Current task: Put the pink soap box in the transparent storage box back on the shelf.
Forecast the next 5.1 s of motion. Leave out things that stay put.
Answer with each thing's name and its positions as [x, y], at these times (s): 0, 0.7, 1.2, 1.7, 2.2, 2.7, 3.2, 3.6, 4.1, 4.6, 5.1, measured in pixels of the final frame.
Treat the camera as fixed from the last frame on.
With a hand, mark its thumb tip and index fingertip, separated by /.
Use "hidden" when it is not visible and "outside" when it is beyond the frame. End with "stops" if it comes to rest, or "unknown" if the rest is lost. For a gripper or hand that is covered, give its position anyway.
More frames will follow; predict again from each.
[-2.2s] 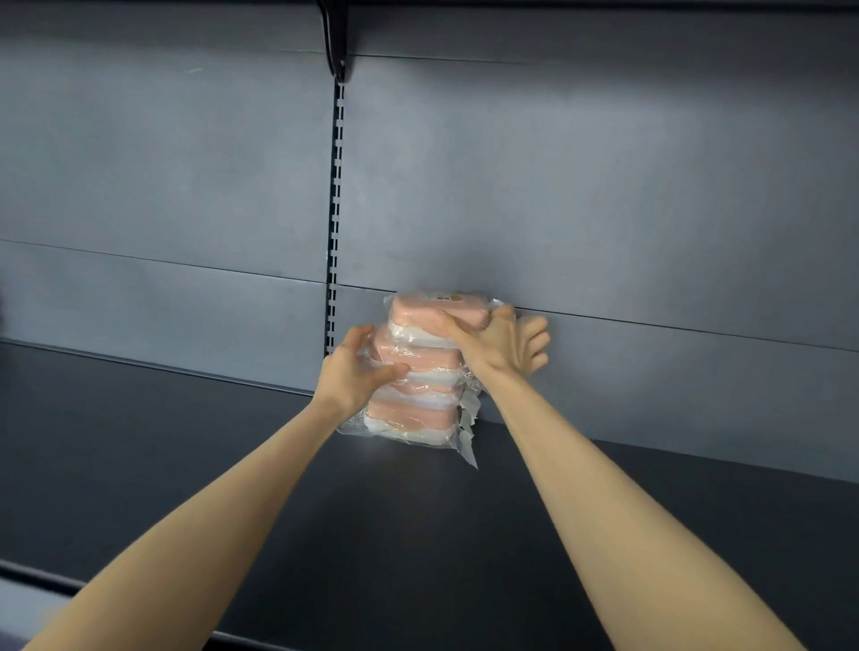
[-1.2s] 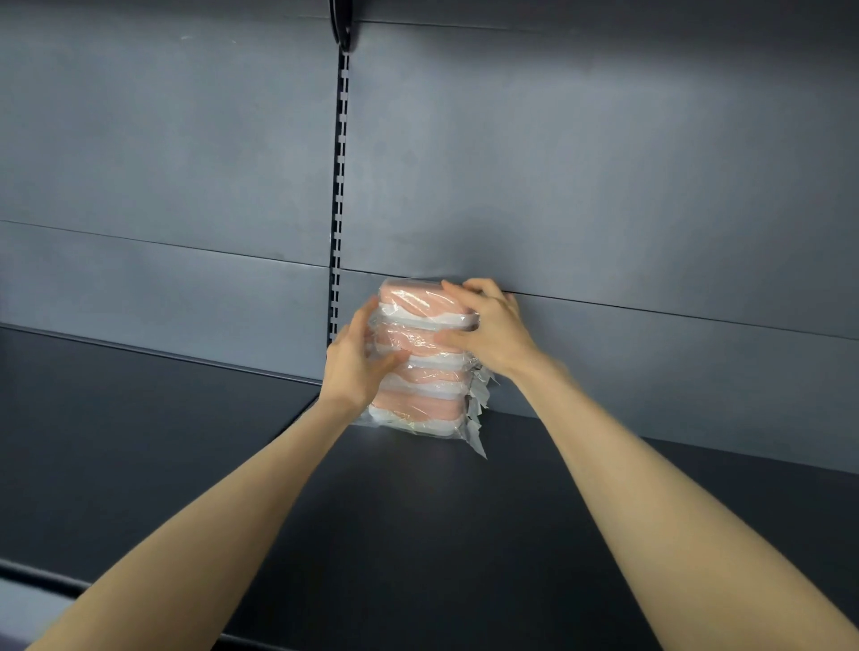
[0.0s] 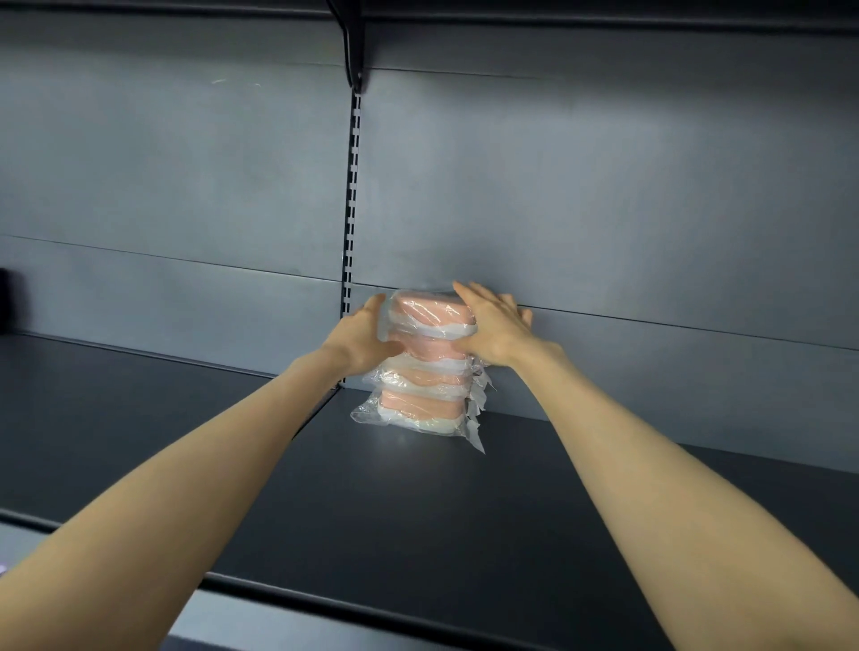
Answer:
pink soap box in plastic wrap: hidden hidden outside outside outside outside outside outside hidden hidden [243, 627]
left hand: [405, 343]/[382, 291] [480, 488]/[484, 354] unknown
right hand: [454, 343]/[455, 278] [616, 496]/[627, 385] outside outside outside outside outside outside unknown

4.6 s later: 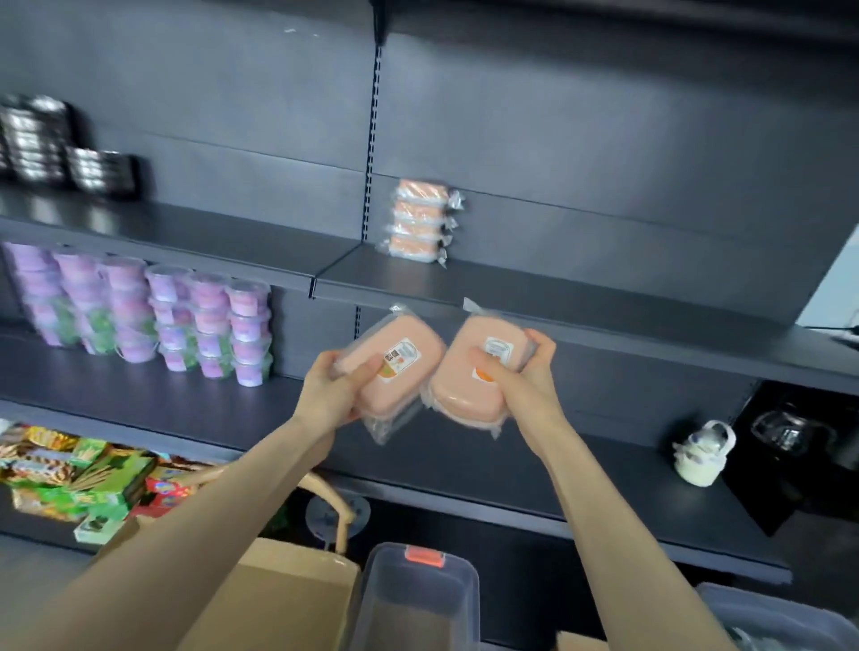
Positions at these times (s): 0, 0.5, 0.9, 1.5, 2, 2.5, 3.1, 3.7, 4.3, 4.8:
pink soap box in plastic wrap: [391, 365] [362, 262] [378, 253] [407, 262] [404, 264] [405, 261] [407, 260] [408, 261] [405, 257] [385, 221]
pink soap box in plastic wrap: [479, 369] [430, 259] [430, 233] [418, 226] [403, 230] [406, 232] [407, 229] [407, 229] [404, 226] [398, 204]
left hand: [378, 355]/[361, 354] [330, 235]/[334, 238] [369, 267]/[367, 242] [398, 261]/[384, 241] [395, 257]/[376, 234] [392, 249]/[382, 226] [395, 254]/[386, 242] [395, 254]/[386, 244] [386, 245]/[371, 226] [412, 178]/[411, 144]
right hand: [470, 352]/[514, 330] [442, 246]/[471, 238] [441, 221]/[468, 222] [428, 225]/[448, 227] [415, 244]/[427, 222] [418, 254]/[427, 231] [420, 250]/[425, 223] [420, 251]/[420, 223] [422, 242]/[427, 211] [453, 183]/[467, 152]

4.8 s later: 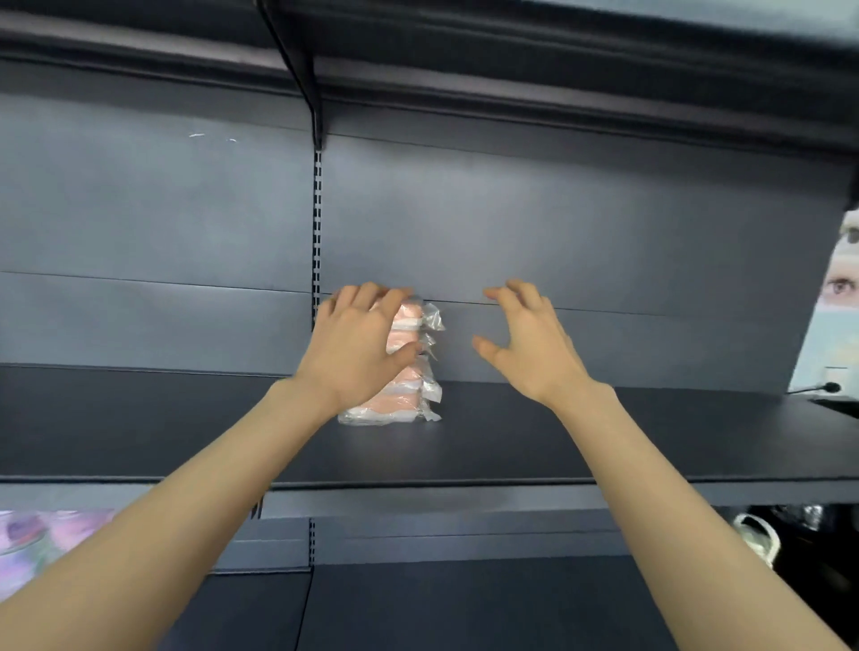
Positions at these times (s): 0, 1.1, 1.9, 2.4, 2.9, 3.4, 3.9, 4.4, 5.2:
gray soap box in plastic wrap: hidden outside outside outside outside outside outside outside [603, 432]
gray soap box in plastic wrap: hidden outside outside outside outside outside outside outside [651, 384]
left hand: [421, 336]/[410, 285] outside outside outside outside outside outside outside [589, 447]/[537, 409]
right hand: [477, 332]/[486, 285] outside outside outside outside outside outside outside [660, 383]/[662, 353]

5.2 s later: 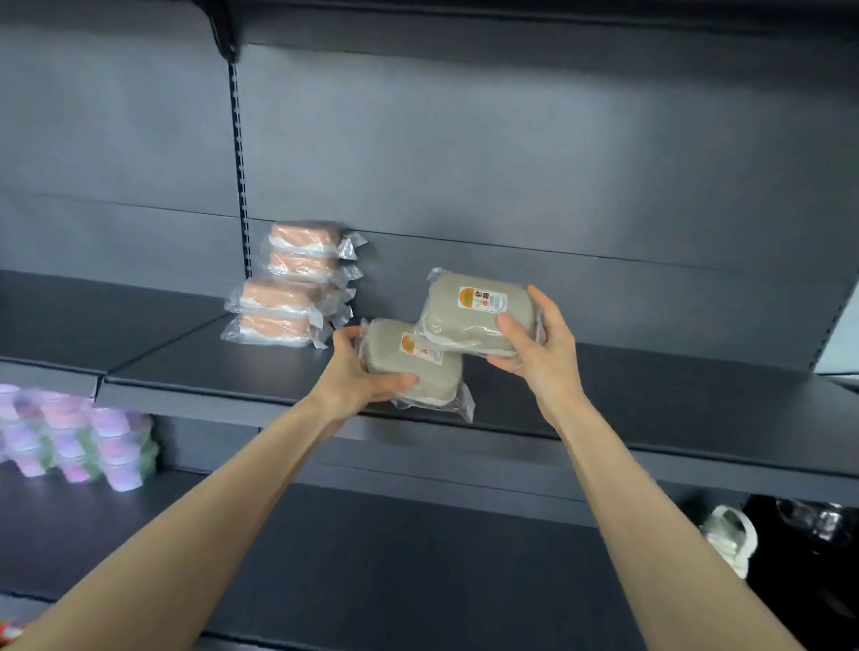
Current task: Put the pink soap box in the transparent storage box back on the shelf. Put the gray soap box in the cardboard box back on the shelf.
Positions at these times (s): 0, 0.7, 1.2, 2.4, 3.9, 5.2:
gray soap box in plastic wrap: [412, 361] [406, 319] [404, 321] [401, 320] [406, 328] [406, 328]
gray soap box in plastic wrap: [478, 313] [419, 280] [404, 286] [399, 290] [406, 302] [406, 302]
left hand: [410, 379]/[370, 335] [402, 327]/[379, 310] [393, 324]/[372, 315] [380, 320]/[371, 317] outside outside
right hand: [500, 315]/[525, 285] [426, 295]/[450, 265] [414, 296]/[423, 272] [408, 300]/[412, 279] outside outside

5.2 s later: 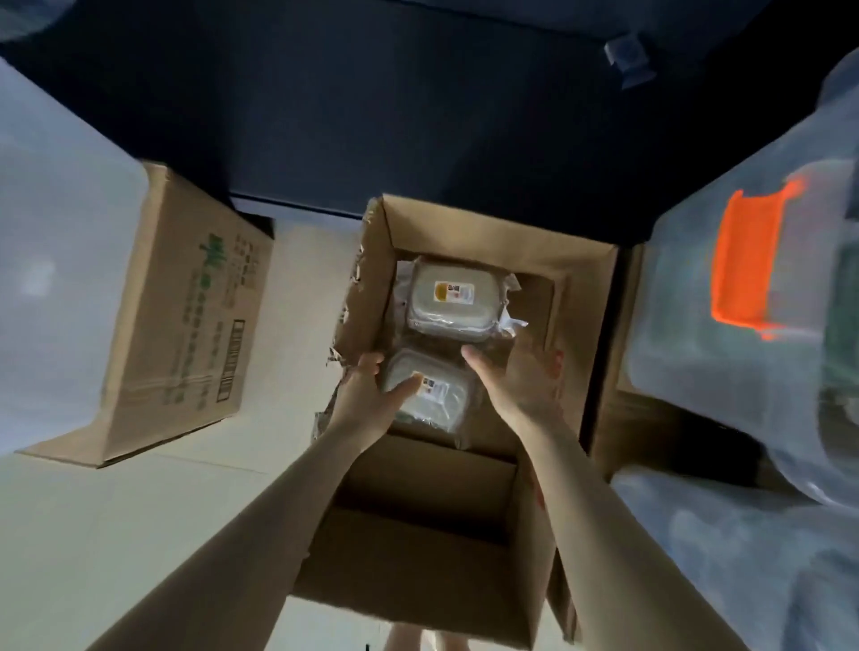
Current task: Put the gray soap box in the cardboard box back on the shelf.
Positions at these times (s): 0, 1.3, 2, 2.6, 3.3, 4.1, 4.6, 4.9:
gray soap box in plastic wrap: [428, 391] [429, 489] hidden hidden hidden hidden hidden hidden
gray soap box in plastic wrap: [455, 298] [477, 322] hidden hidden hidden hidden hidden hidden
left hand: [420, 378]/[379, 352] [414, 471]/[384, 463] unknown
right hand: [464, 347]/[505, 325] [497, 347]/[528, 304] unknown

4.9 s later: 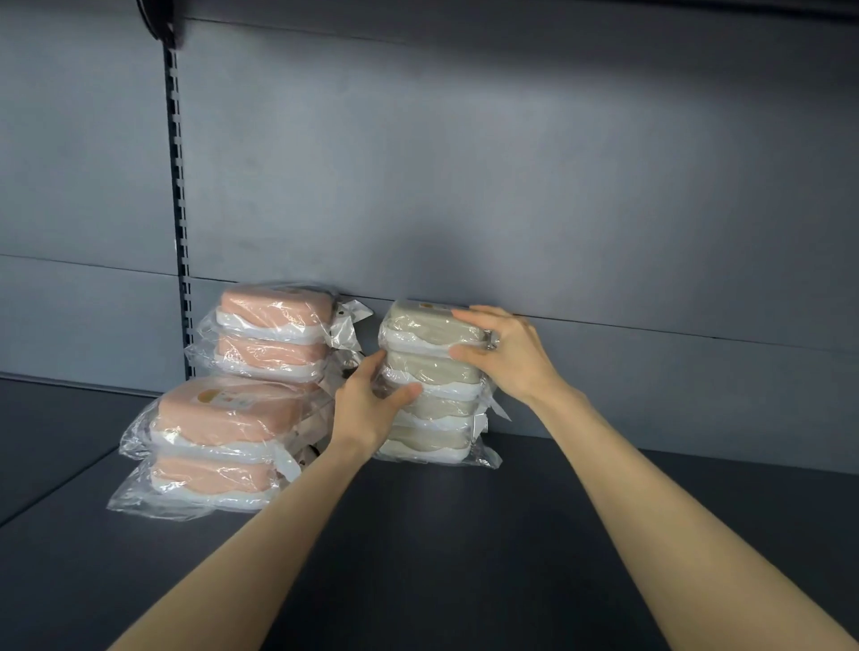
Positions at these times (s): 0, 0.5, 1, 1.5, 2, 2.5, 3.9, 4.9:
gray soap box in plastic wrap: [431, 370] [431, 373] [431, 374] [432, 371] [443, 385] [443, 385] hidden hidden
gray soap box in plastic wrap: [434, 329] [432, 332] [432, 330] [434, 331] [449, 342] [449, 342] hidden hidden
left hand: [417, 385]/[386, 353] [418, 382]/[381, 351] [419, 383]/[391, 356] [414, 388]/[384, 357] [437, 335]/[406, 262] unknown
right hand: [449, 348]/[451, 308] [448, 350]/[452, 311] [445, 347]/[449, 308] [451, 344]/[451, 303] [532, 315]/[531, 249] unknown

